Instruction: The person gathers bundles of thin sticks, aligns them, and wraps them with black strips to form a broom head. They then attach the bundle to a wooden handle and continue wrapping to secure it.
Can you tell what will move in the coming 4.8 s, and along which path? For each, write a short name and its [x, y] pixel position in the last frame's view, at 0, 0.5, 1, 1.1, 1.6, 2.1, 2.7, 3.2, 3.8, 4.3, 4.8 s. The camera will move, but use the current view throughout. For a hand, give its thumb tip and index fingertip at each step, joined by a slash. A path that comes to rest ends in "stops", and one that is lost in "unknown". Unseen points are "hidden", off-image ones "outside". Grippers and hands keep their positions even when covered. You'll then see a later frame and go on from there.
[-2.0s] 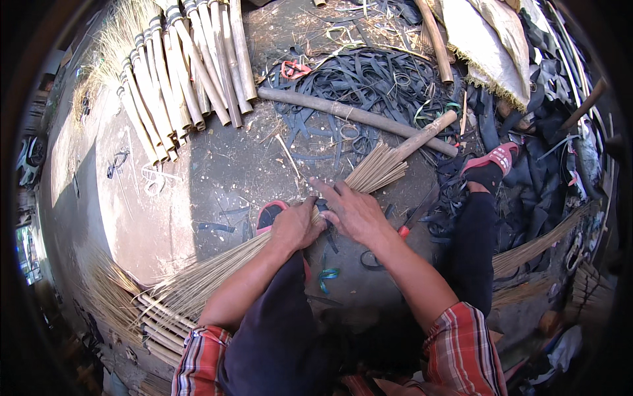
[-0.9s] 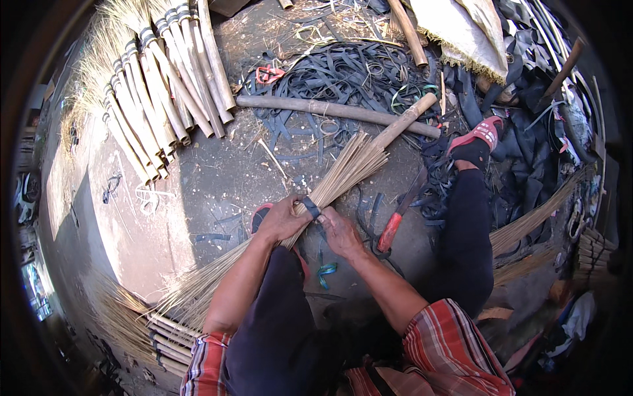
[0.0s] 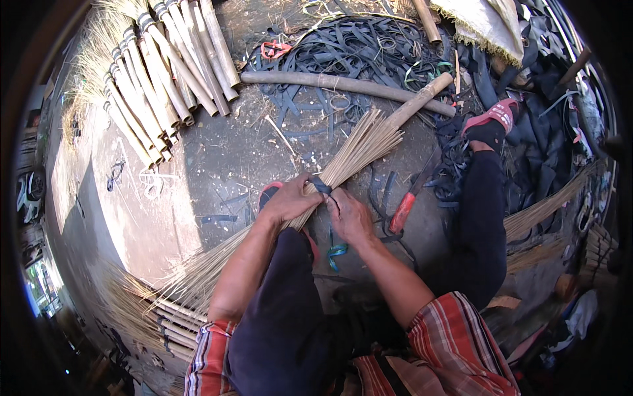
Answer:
stick broom with wooden handle: [318, 187] [325, 192] [326, 196] [326, 195] [325, 194] [330, 193] stops
red-handled knife: [409, 196] [409, 196] [409, 196] [409, 196] [409, 196] [409, 196] [407, 201] [426, 174] [402, 197] [401, 179] [422, 167]
black rubber strip: [319, 185] [315, 185] [316, 198] [319, 200] [319, 202] [318, 199] [315, 196] hidden hidden hidden hidden
left hand: [326, 196]/[314, 181] [336, 189]/[324, 177] [339, 210]/[326, 185] [337, 206]/[323, 186] [337, 205]/[324, 183] [340, 202]/[327, 181] [338, 197]/[328, 188] [340, 209]/[323, 184] [331, 203]/[319, 189] [329, 202]/[320, 190] [334, 208]/[329, 192]
right hand: [328, 201]/[335, 198] [317, 211]/[320, 209] [393, 180]/[393, 181] [391, 177]/[395, 173] [346, 188]/[336, 169] [342, 188]/[342, 174] [410, 181]/[428, 183] [416, 198]/[423, 195] [406, 213]/[412, 206] [398, 218]/[405, 209] [410, 202]/[417, 197]

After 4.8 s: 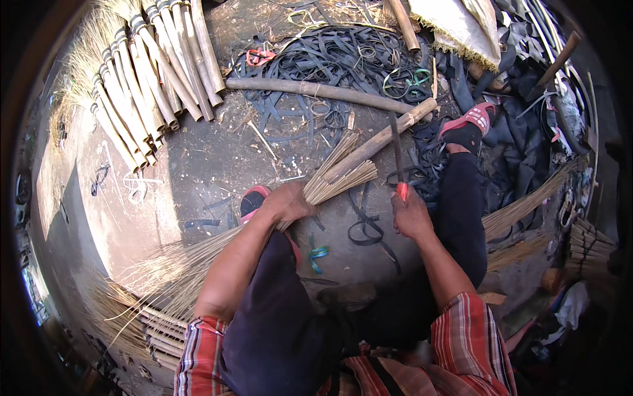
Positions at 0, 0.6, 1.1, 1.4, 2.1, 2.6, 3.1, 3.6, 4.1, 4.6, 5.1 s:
red-handled knife: [400, 168] [366, 199] [371, 192] [365, 199] [402, 176] [372, 204] [352, 210] [409, 178] [365, 213] [356, 202] [405, 180]
left hand: [315, 211]/[310, 196] [324, 214]/[318, 195] [320, 210]/[311, 193] [320, 206]/[309, 193] [324, 210]/[309, 192] [318, 207]/[301, 186] [314, 210]/[303, 195] [310, 207]/[295, 189] [315, 208]/[302, 189] [315, 210]/[304, 195] [308, 210]/[291, 190]
right hand: [388, 203]/[395, 199] [372, 235]/[378, 225] [389, 219]/[394, 209] [376, 225]/[383, 215] [389, 215]/[394, 203] [374, 220]/[382, 212] [367, 239]/[372, 230] [393, 208]/[399, 207] [365, 234]/[372, 224] [379, 226]/[385, 216] [388, 210]/[395, 205]

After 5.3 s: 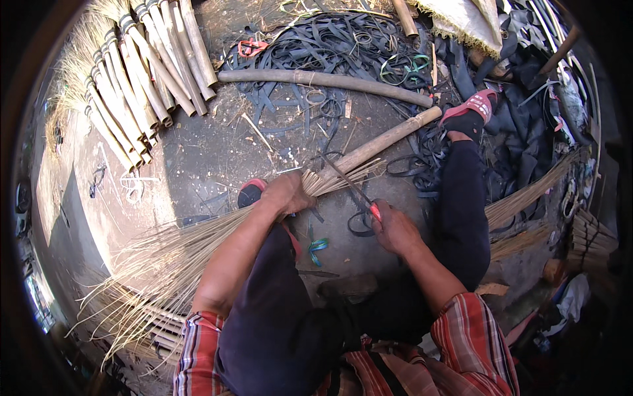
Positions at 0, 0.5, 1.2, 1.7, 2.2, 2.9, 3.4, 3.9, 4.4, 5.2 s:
red-handled knife: [358, 191] [378, 184] [336, 194] [324, 203] [329, 210] [345, 194] [330, 201] [325, 201] [324, 204] [342, 204]
left hand: [311, 197]/[296, 184] [306, 203]/[291, 184] [307, 201]/[291, 179] [305, 194]/[291, 180] [308, 199]/[291, 183] [308, 198]/[288, 180] [310, 201]/[287, 180] [307, 196]/[284, 176] [308, 201]/[290, 180] [304, 201]/[287, 190]
right hand: [374, 220]/[379, 208] [383, 205]/[387, 194] [349, 225]/[356, 215] [337, 233]/[346, 225] [337, 232]/[345, 224] [340, 225]/[349, 218] [335, 228]/[342, 220] [333, 230]/[341, 219] [337, 233]/[343, 222] [343, 228]/[350, 218]

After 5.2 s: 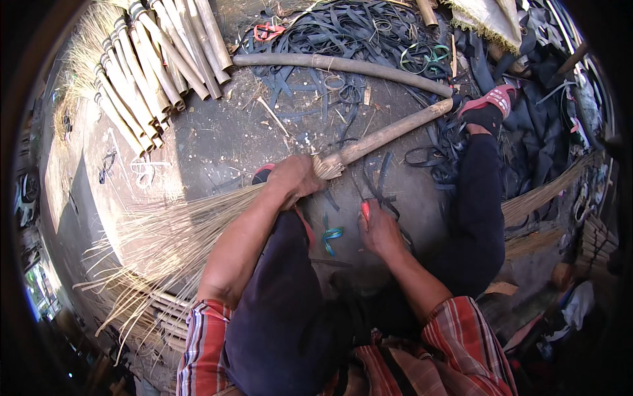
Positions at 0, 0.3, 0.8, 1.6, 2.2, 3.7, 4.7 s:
stick broom with wooden handle: [318, 167] [316, 171] [317, 173] [315, 173] [316, 176] [310, 180] [302, 189]
red-handled knife: [359, 192] [338, 190] [347, 196] [352, 184] [338, 187] [385, 198] [385, 198]
left hand: [320, 188]/[302, 176] [319, 185]/[301, 170] [322, 191]/[303, 176] [325, 193]/[304, 175] [329, 193]/[308, 174] [324, 164]/[312, 170] [306, 218]/[280, 181]
right hand: [359, 217]/[366, 207] [351, 221]/[356, 210] [351, 224]/[357, 213] [351, 221]/[357, 208] [351, 220]/[357, 209] [318, 177]/[314, 177] [326, 189]/[312, 164]

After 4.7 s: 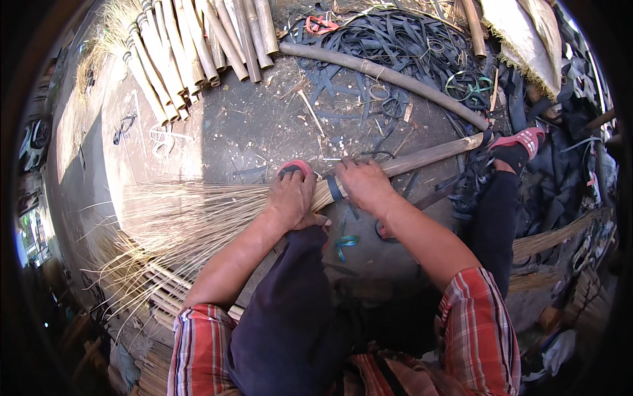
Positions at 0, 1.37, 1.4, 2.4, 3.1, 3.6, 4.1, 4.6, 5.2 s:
stick broom with wooden handle: [326, 191] [331, 183] [330, 183] [339, 176] [332, 165] stops
black rubber strip: [335, 188] [340, 182] [339, 182] hidden hidden [328, 172] [330, 169] stops
black rubber strip: hidden hidden hidden hidden [449, 182] [430, 169] [347, 181] [343, 160] [349, 175]
left hand: [326, 221]/[306, 179] [332, 202]/[320, 178] [327, 200]/[313, 176] [343, 195]/[331, 174] [337, 182]/[326, 157] [341, 180]/[327, 156] [339, 180]/[328, 151] [339, 179]/[325, 154] [339, 181]/[323, 142]
right hand: [350, 196]/[341, 168] [357, 191]/[351, 168] [357, 191]/[351, 169] [355, 183]/[346, 163] [454, 185]/[456, 191] [426, 173]/[421, 166] [348, 189]/[341, 186] [356, 180]/[347, 180] [361, 194]/[354, 197]

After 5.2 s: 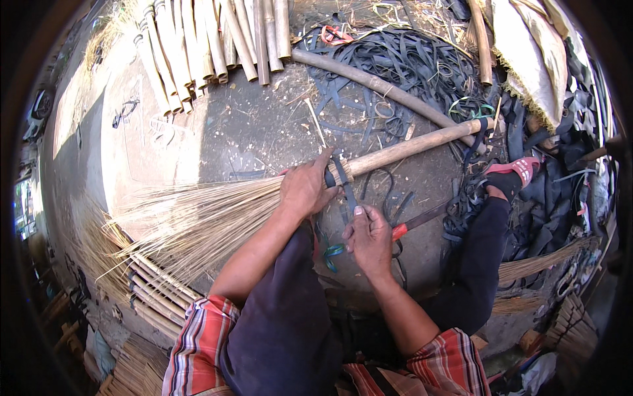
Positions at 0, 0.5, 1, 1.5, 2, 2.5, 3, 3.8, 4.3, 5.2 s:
stick broom with wooden handle: [330, 175] [333, 179] [340, 190] [336, 185] [340, 186] [337, 182] [339, 184] [334, 184] [338, 189] [337, 178]
black rubber strip: [329, 178] [328, 181] [338, 192] [338, 191] [338, 190] [337, 189] [339, 187] [338, 183] [340, 191] [337, 178]
left hand: [335, 193]/[324, 153] [335, 197]/[334, 173] [346, 212]/[338, 188] [336, 204]/[328, 180] [340, 203]/[339, 169] [333, 202]/[327, 170] [332, 202]/[330, 179] [327, 201]/[318, 181] [330, 210]/[321, 191] [343, 195]/[325, 165]
right hand: [357, 208]/[349, 211] [360, 229]/[360, 229] [371, 185]/[374, 180] [339, 177]/[339, 184] [359, 195]/[355, 199] [353, 179]/[347, 185] [358, 194]/[352, 203] [351, 207]/[343, 210] [354, 190]/[348, 192] [351, 195]/[344, 200]

